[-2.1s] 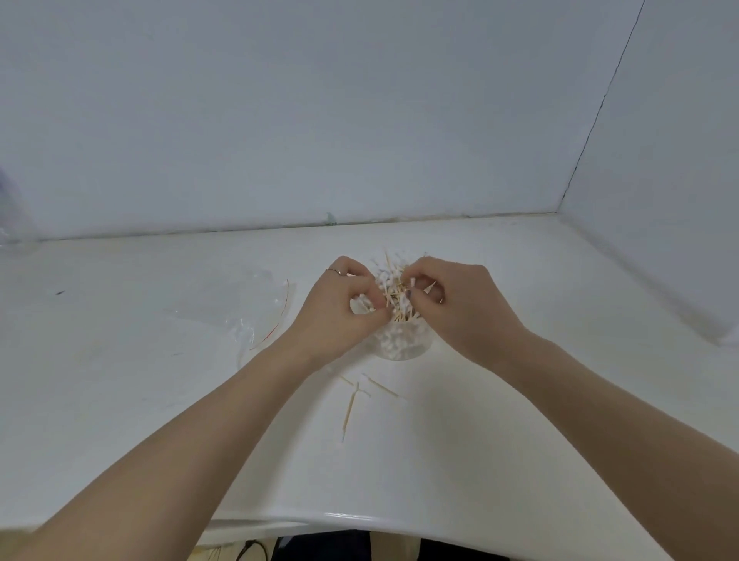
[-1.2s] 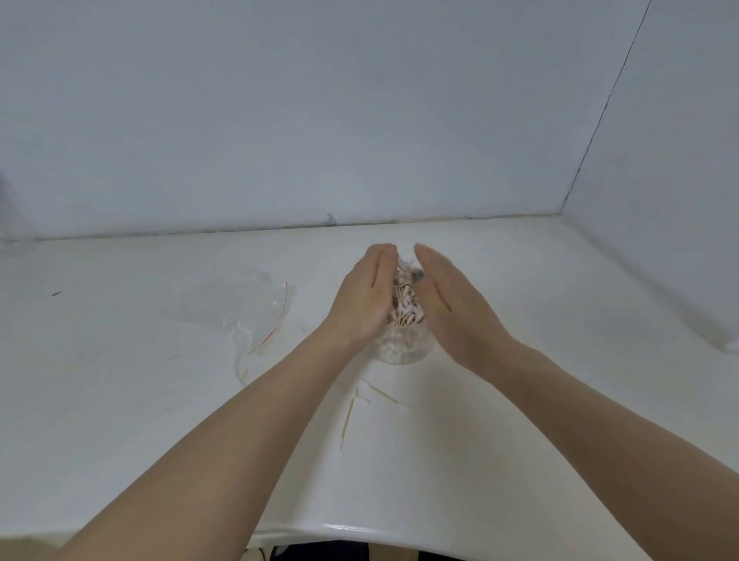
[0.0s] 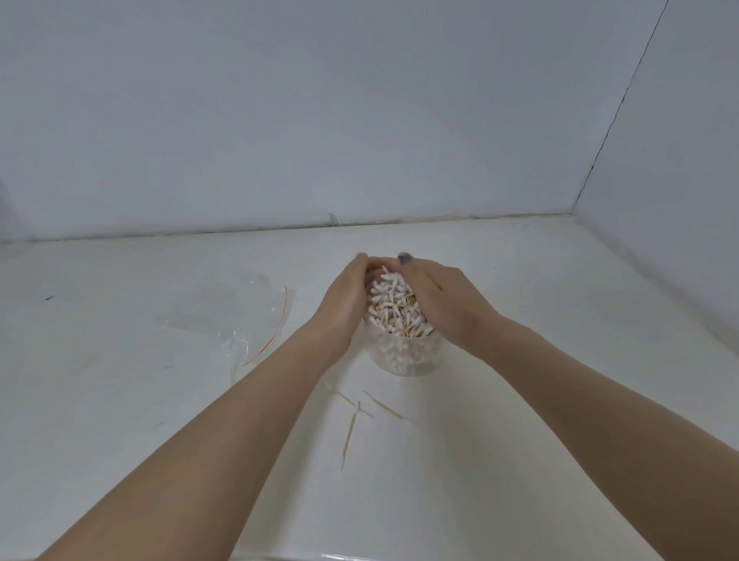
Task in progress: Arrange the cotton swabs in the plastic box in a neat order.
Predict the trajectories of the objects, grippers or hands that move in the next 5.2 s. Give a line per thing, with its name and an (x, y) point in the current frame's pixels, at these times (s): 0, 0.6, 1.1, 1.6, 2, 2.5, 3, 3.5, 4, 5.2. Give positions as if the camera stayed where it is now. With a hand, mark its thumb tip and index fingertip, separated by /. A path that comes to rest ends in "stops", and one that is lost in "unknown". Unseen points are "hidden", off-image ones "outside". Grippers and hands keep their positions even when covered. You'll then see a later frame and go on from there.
small bunch of cotton swabs: hidden hidden (412, 284) (416, 283) (419, 279) (419, 260) (421, 264) (428, 246) (427, 231) (411, 231)
left hand: (364, 256)/(392, 269) (384, 261)/(385, 278) (403, 274)/(402, 279) (407, 280)/(408, 274) (401, 282)/(399, 269) (401, 256)/(400, 243) (395, 235)/(399, 231) (416, 255)/(418, 243) (403, 236)/(409, 260) (397, 224)/(392, 244)
right hand: (406, 252)/(381, 275) (417, 257)/(404, 257) (417, 289)/(402, 274) (423, 282)/(410, 274) (429, 276)/(412, 271) (428, 256)/(413, 253) (421, 266)/(421, 271) (435, 236)/(428, 237) (443, 220)/(435, 217) (427, 181)/(406, 204)

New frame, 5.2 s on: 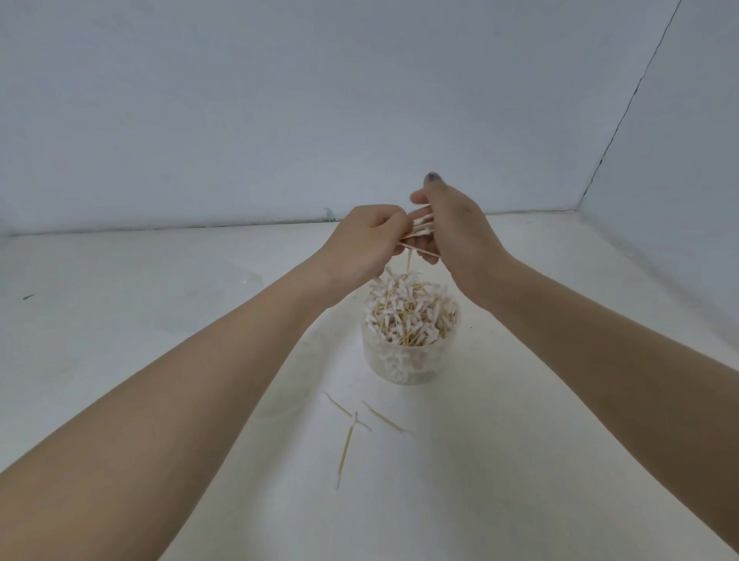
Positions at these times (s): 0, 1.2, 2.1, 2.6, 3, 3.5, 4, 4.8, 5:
small bunch of cotton swabs: (413, 231) (396, 219) (434, 268) (426, 277) hidden hidden hidden hidden hidden
left hand: (398, 224)/(394, 246) (379, 194)/(380, 211) (411, 267)/(413, 270) (401, 269)/(404, 240) (389, 237)/(385, 227) (390, 245)/(408, 251) (393, 240)/(406, 244) (402, 238)/(404, 246) (399, 245)/(416, 258)
right hand: (432, 178)/(409, 202) (396, 200)/(402, 217) (428, 253)/(440, 257) (418, 239)/(440, 270) (425, 206)/(403, 215) (415, 230)/(403, 201) (410, 216)/(402, 180) (429, 216)/(403, 233) (433, 229)/(417, 268)

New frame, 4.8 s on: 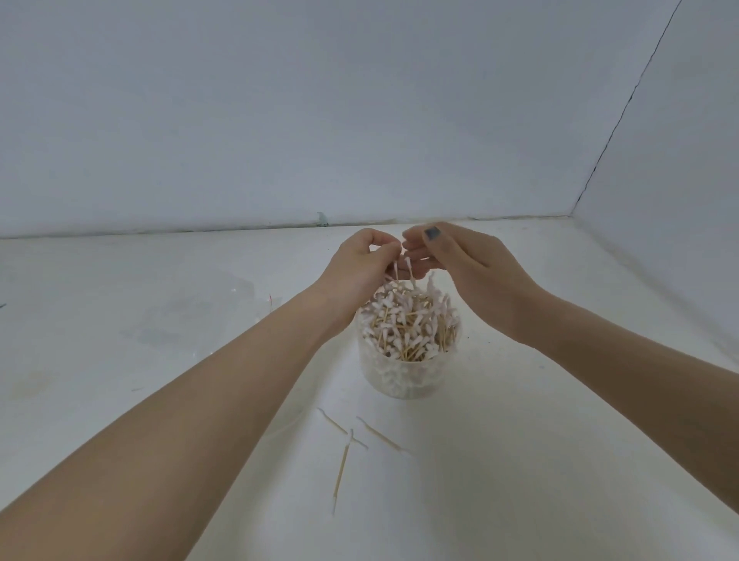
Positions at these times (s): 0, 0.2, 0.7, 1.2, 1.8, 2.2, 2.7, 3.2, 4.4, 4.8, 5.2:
left hand: (400, 247)/(402, 254) (397, 254)/(414, 267) (407, 268)/(418, 273) (405, 281)/(406, 278) (386, 260)/(407, 280) (411, 267)/(414, 283) (422, 271)/(415, 283) (414, 262)/(396, 271) (373, 293)/(384, 300) (386, 313)/(389, 304) (390, 310)/(395, 304)
right hand: (430, 226)/(402, 242) (434, 240)/(416, 279) (437, 271)/(410, 287) (441, 275)/(418, 297) (442, 269)/(416, 259) (441, 264)/(403, 272) (444, 254)/(423, 248) (458, 277)/(443, 280) (414, 311)/(392, 281) (418, 300)/(404, 301) (431, 317)/(423, 309)

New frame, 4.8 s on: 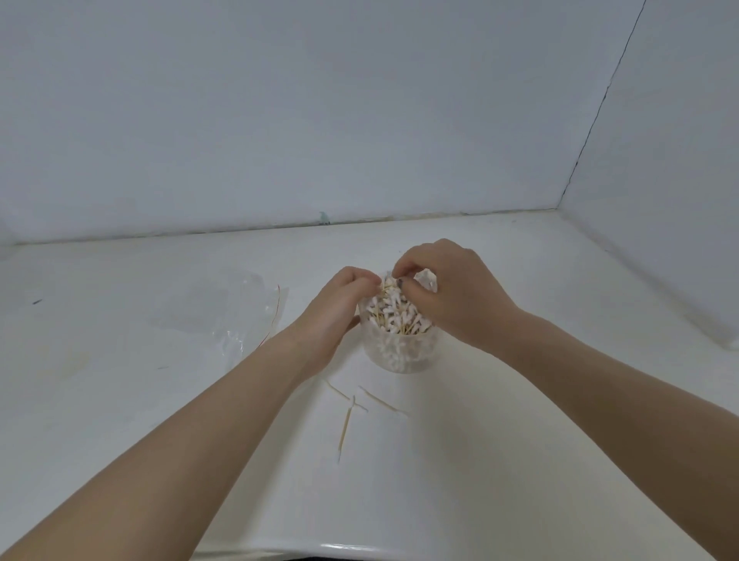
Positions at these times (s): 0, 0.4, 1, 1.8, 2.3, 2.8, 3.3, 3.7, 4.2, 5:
left hand: (380, 292)/(383, 285) (383, 287)/(388, 284) (368, 286)/(376, 288) (397, 308)/(365, 288) (410, 319)/(367, 285) (428, 314)/(364, 271) (431, 314)/(371, 266) (427, 326)/(376, 264) (432, 319)/(420, 310) (448, 268)/(432, 277)
right hand: (408, 278)/(395, 279) (420, 292)/(412, 286) (412, 290)/(398, 288) (436, 306)/(417, 296) (443, 334)/(425, 322) (452, 337)/(432, 296) (458, 337)/(439, 290) (449, 321)/(441, 297) (461, 308)/(447, 291) (474, 316)/(445, 292)

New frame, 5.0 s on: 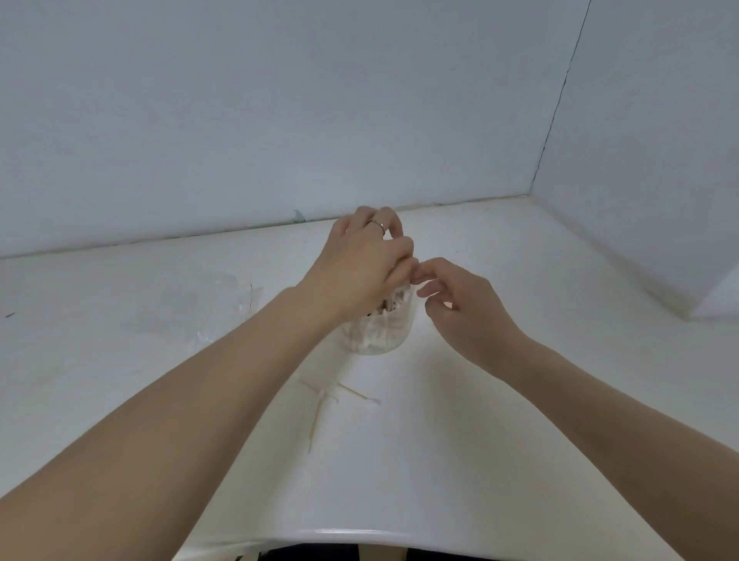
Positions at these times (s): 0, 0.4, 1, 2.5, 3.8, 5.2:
left hand: (409, 256)/(397, 267) (420, 270)/(389, 249) (398, 270)/(375, 254) (348, 273)/(351, 259) (364, 281)/(353, 263) (345, 246)/(348, 252)
right hand: (438, 302)/(408, 280) (444, 307)/(416, 261) (432, 312)/(398, 281) (411, 299)/(365, 267) (424, 308)/(374, 293) (419, 286)/(375, 263)

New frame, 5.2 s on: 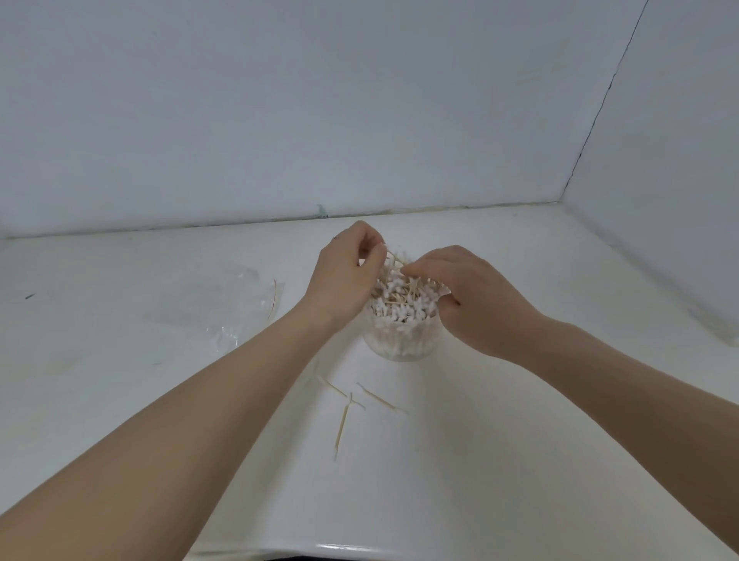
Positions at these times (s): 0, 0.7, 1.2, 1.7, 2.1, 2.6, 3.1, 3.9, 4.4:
single wooden cotton swab: (391, 256) (376, 261) (356, 274) (358, 280) (357, 267) (368, 281) hidden hidden hidden
left hand: (378, 247)/(381, 254) (375, 250)/(377, 258) (364, 259)/(364, 269) (360, 250)/(369, 265) (351, 229)/(362, 244) (363, 270)/(376, 272) (383, 271)/(385, 259) (414, 252)/(382, 270) (389, 256)/(408, 267)
right hand: (455, 293)/(409, 266) (447, 291)/(408, 263) (456, 301)/(396, 279) (434, 305)/(382, 272) (434, 299)/(392, 303) (425, 304)/(386, 294) (457, 277)/(430, 243) (436, 262)/(414, 254) (434, 260)/(414, 248)

